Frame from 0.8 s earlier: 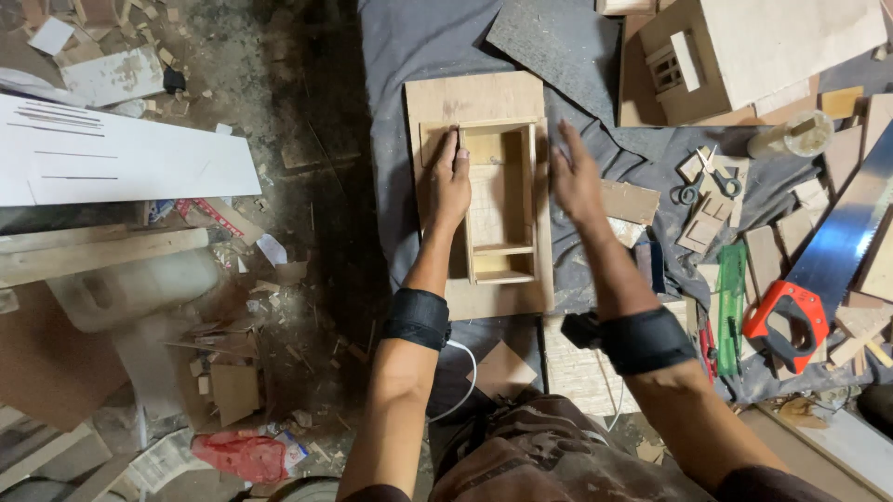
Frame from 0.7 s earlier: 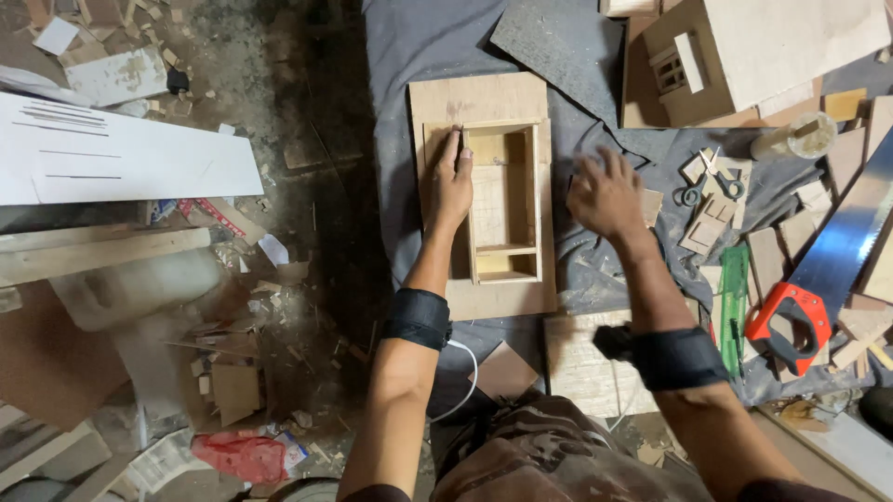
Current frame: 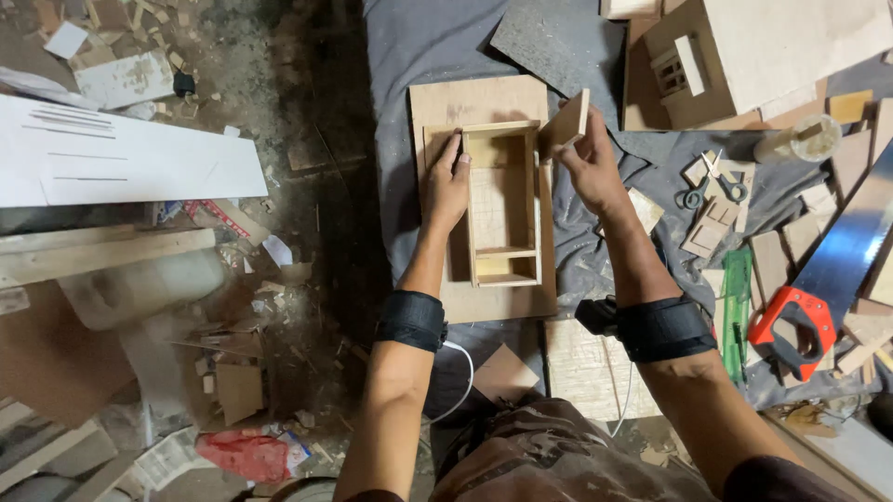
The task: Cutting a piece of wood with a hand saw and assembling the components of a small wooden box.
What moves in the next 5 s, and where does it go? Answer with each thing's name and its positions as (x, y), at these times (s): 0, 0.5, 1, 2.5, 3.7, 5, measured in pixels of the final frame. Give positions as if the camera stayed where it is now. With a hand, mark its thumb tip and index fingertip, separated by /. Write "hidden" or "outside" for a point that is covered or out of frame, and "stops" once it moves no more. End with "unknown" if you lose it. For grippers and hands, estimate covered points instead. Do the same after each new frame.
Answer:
small brown plywood panel: (564, 124) (549, 121) (548, 122) (460, 227) (442, 136) (457, 141)
small pale plywood panel: (640, 213) (640, 213) (640, 213) (640, 213) (554, 132) (543, 131)
left hand: (466, 154)/(458, 130) (465, 153)/(457, 132) (464, 154)/(456, 132) (471, 252)/(458, 204) (461, 147)/(456, 154) (470, 160)/(461, 136)
right hand: (556, 151)/(567, 102) (538, 149)/(542, 125) (538, 144)/(539, 139) (477, 268)/(470, 228) (555, 126)/(540, 122) (540, 126)/(535, 126)

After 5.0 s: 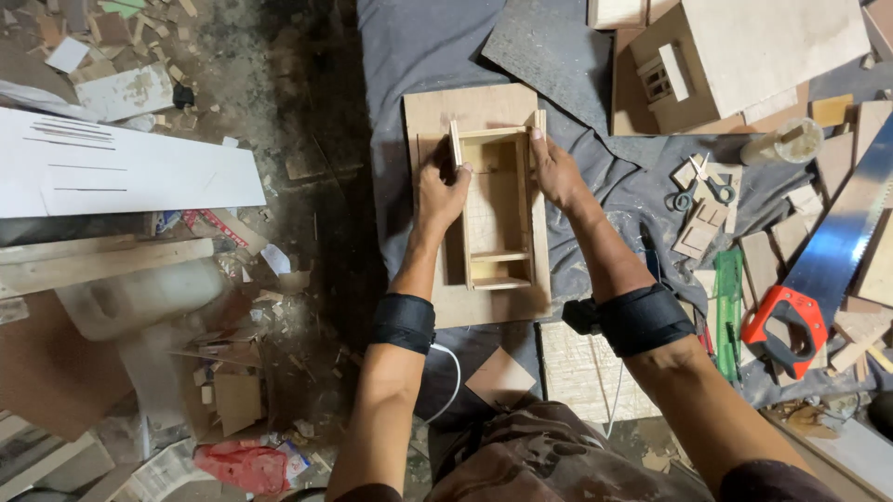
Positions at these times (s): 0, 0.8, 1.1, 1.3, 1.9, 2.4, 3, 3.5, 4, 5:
small brown plywood panel: (455, 145) (453, 146) (452, 143) (454, 145) (452, 147) (430, 232) (468, 278) (446, 268) (449, 151) (457, 149)
small pale plywood panel: (539, 135) (539, 134) (538, 132) (540, 133) (539, 134) (574, 204) (543, 263) (569, 238) (551, 139) (539, 136)
left hand: (468, 164)/(459, 141) (461, 154)/(459, 151) (462, 153)/(461, 160) (462, 154)/(460, 151) (474, 151)/(460, 148) (445, 224)/(443, 223) (476, 275)/(466, 258) (459, 262)/(451, 245) (462, 154)/(456, 143) (466, 161)/(453, 142)
right hand: (535, 131)/(530, 131) (530, 136)/(530, 128) (528, 135)/(527, 128) (530, 135)/(528, 126) (530, 139)/(531, 129) (576, 211)/(574, 205) (539, 269)/(543, 248) (572, 240)/(564, 237) (546, 142)/(544, 140) (534, 140)/(536, 133)

